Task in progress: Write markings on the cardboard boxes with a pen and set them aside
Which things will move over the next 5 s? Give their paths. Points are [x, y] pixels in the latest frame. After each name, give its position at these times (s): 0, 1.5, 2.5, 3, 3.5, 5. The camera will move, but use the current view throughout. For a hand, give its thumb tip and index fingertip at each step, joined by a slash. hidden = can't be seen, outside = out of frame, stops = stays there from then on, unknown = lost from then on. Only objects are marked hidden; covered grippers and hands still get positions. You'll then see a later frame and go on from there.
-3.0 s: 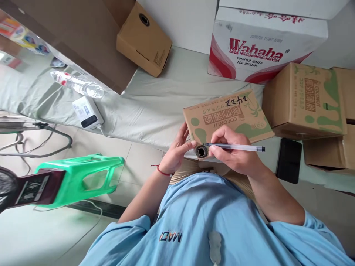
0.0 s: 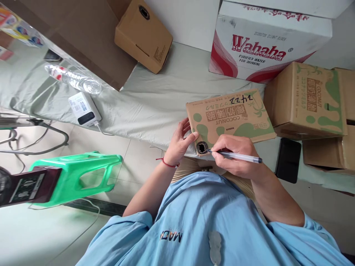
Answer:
green-printed coconut carton marked 2422: [230, 124] [226, 120] [231, 116] hidden hidden [232, 116]
pen: [236, 156] [260, 146] stops
black smartphone: [288, 160] [286, 158] [272, 166] [211, 153] [235, 153] [292, 160]
left hand: [198, 132]/[193, 119] [213, 150]/[198, 123] [213, 148]/[197, 121] unknown
right hand: [214, 154]/[214, 159] [272, 158]/[296, 160] [253, 173]/[282, 162] [205, 166]/[227, 148] [223, 165]/[249, 151] [268, 134]/[260, 131]

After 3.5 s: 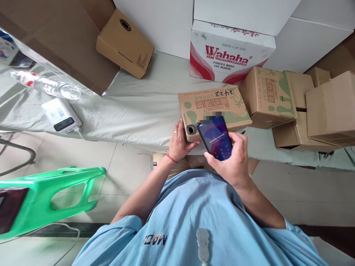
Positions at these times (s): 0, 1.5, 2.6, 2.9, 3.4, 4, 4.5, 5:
green-printed coconut carton marked 2422: hidden [213, 112] [133, 112] stops
black smartphone: [215, 137] [265, 145] stops
flat brown box with round black logo: [125, 44] [125, 44] [125, 44] [131, 42] [171, 76] [219, 118] [207, 136] [206, 137]
right hand: [207, 151]/[226, 135] [242, 122]/[237, 122] [233, 138]/[227, 140] [235, 139]/[230, 144] [236, 142]/[233, 147] [251, 132]/[236, 133] [231, 133]/[231, 128] [228, 133]/[230, 129]

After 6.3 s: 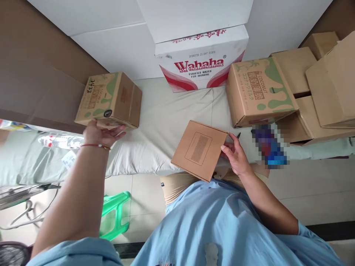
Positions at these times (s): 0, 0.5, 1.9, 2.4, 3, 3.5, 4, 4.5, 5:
flat brown box with round black logo: [199, 150] [194, 137] [173, 154] [168, 159] [190, 137] [195, 144] [191, 148] [181, 153] [192, 153]
left hand: [102, 113]/[114, 121] [161, 164]/[174, 159] [170, 164]/[164, 158] [168, 165]/[164, 155] [161, 164]/[160, 152] [178, 176]/[175, 165] [171, 172]/[161, 161] [134, 170]/[148, 165] [162, 162]/[168, 155]
right hand: [221, 145]/[226, 134] [216, 142]/[220, 134] [205, 158]/[201, 146] [205, 169]/[197, 153] [214, 161]/[210, 151] [223, 161]/[217, 157] [224, 174]/[221, 154] [218, 182]/[214, 161] [217, 168]/[218, 144]

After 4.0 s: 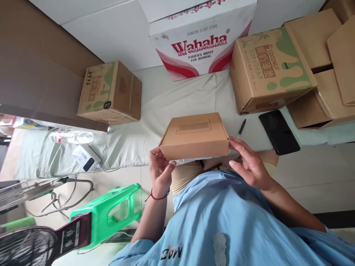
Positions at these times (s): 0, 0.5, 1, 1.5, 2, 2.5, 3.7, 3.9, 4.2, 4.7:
pen: [241, 130] [241, 130] [241, 130] [241, 130] [241, 130] [235, 134] [217, 118] [217, 118] [214, 119] [219, 119]
flat brown box with round black logo: [194, 136] [184, 142] [196, 142] [202, 137] [191, 135] stops
left hand: [174, 161]/[164, 150] [137, 159]/[151, 155] [165, 152]/[171, 145] [177, 175]/[170, 148] [176, 154]/[164, 146] [191, 142]/[195, 140] [200, 134]/[202, 130] stops
right hand: [230, 162]/[227, 141] [224, 169]/[219, 147] [223, 156]/[223, 131] [236, 148]/[229, 129] [236, 140]/[230, 133] [241, 134]/[239, 136] [212, 117]/[212, 117] [211, 119]/[212, 119] [209, 121]/[209, 121] [212, 119]/[213, 119]

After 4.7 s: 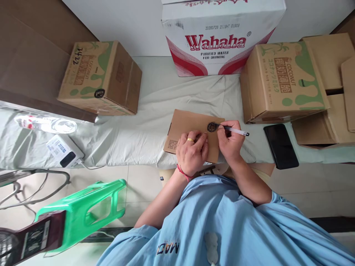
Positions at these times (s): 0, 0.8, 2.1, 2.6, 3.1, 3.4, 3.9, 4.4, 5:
pen: [233, 130] [234, 135] [228, 136] [250, 135] [237, 143] [231, 138] stops
black smartphone: [281, 146] [281, 146] [281, 146] [281, 146] [281, 146] [278, 142] [275, 144] [255, 150] [221, 147]
flat brown box with round black logo: [194, 136] [194, 136] [194, 136] [194, 136] [194, 136] [195, 136] [204, 145] [205, 144] [200, 144]
left hand: [205, 139]/[207, 135] [205, 139]/[206, 134] [205, 138]/[205, 135] [205, 139]/[206, 135] [210, 149]/[207, 139] [189, 155]/[181, 134] [195, 169]/[190, 151] stops
right hand: [220, 126]/[220, 126] [221, 132]/[224, 132] [215, 133]/[216, 133] [237, 131]/[237, 126] [242, 148]/[230, 137] [266, 149]/[280, 136] [262, 154]/[285, 145] [244, 165]/[264, 150] [214, 161]/[232, 143]

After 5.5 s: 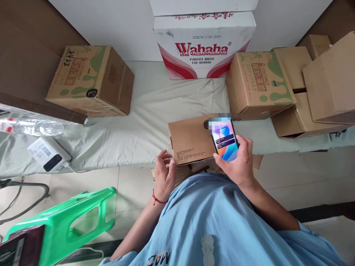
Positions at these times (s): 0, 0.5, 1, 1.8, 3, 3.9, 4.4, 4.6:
black smartphone: [224, 138] [259, 143] [259, 140] [259, 140] [259, 140] [259, 140] [256, 137] [259, 136]
flat brown box with round black logo: [194, 140] [196, 139] [197, 139] [110, 144] [111, 135] stops
green-printed coconut carton: [261, 86] [261, 86] [261, 86] [261, 86] [256, 86] [172, 126] [170, 125] [170, 125]
left hand: [174, 158]/[169, 152] [172, 147]/[166, 147] [176, 141]/[176, 146] [96, 161]/[106, 163] [229, 94]/[234, 94] [136, 143]/[135, 138] unknown
right hand: [216, 152]/[233, 135] [247, 151]/[266, 143] [231, 145]/[232, 133] [212, 154]/[210, 147] unknown

